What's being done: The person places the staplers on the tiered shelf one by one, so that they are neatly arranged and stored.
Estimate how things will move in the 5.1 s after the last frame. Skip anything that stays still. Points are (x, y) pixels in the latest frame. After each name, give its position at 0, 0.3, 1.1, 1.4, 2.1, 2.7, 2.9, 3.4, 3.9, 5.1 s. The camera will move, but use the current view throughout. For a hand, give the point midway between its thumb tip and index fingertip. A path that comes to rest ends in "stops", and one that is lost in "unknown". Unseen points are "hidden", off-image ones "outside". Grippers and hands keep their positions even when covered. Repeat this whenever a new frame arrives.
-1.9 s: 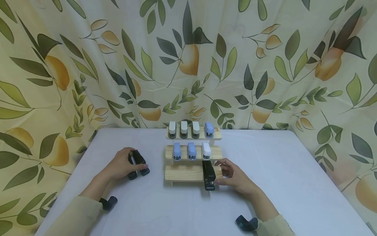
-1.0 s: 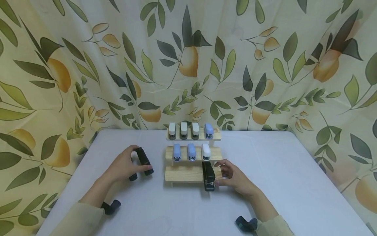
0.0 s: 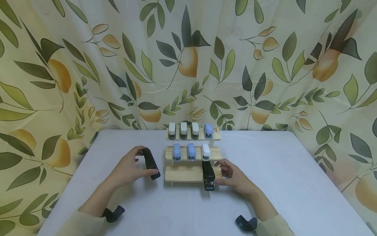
black stapler: (151, 163) (154, 166) (165, 175) (170, 178) (181, 185) (188, 186) (190, 185) (192, 183) (193, 181) (194, 180)
left hand: (158, 158) (162, 161) (174, 170) (178, 173) (191, 179) (199, 180) (201, 180) (203, 178) (203, 175) (201, 173)

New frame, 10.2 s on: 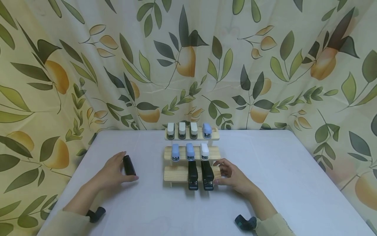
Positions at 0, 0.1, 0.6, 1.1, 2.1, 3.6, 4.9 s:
black stapler: (129, 167) (129, 167) (129, 167) (128, 167) (130, 166) (145, 170) (167, 181)
left hand: (139, 164) (139, 165) (139, 165) (138, 167) (140, 165) (154, 167) (177, 178)

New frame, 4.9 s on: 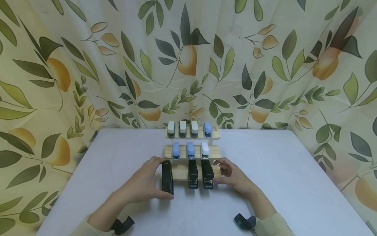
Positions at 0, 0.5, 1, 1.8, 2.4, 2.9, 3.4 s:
black stapler: (167, 179) (173, 181) (176, 179) (178, 177) (178, 173) stops
left hand: (177, 176) (184, 178) (187, 176) (186, 175) stops

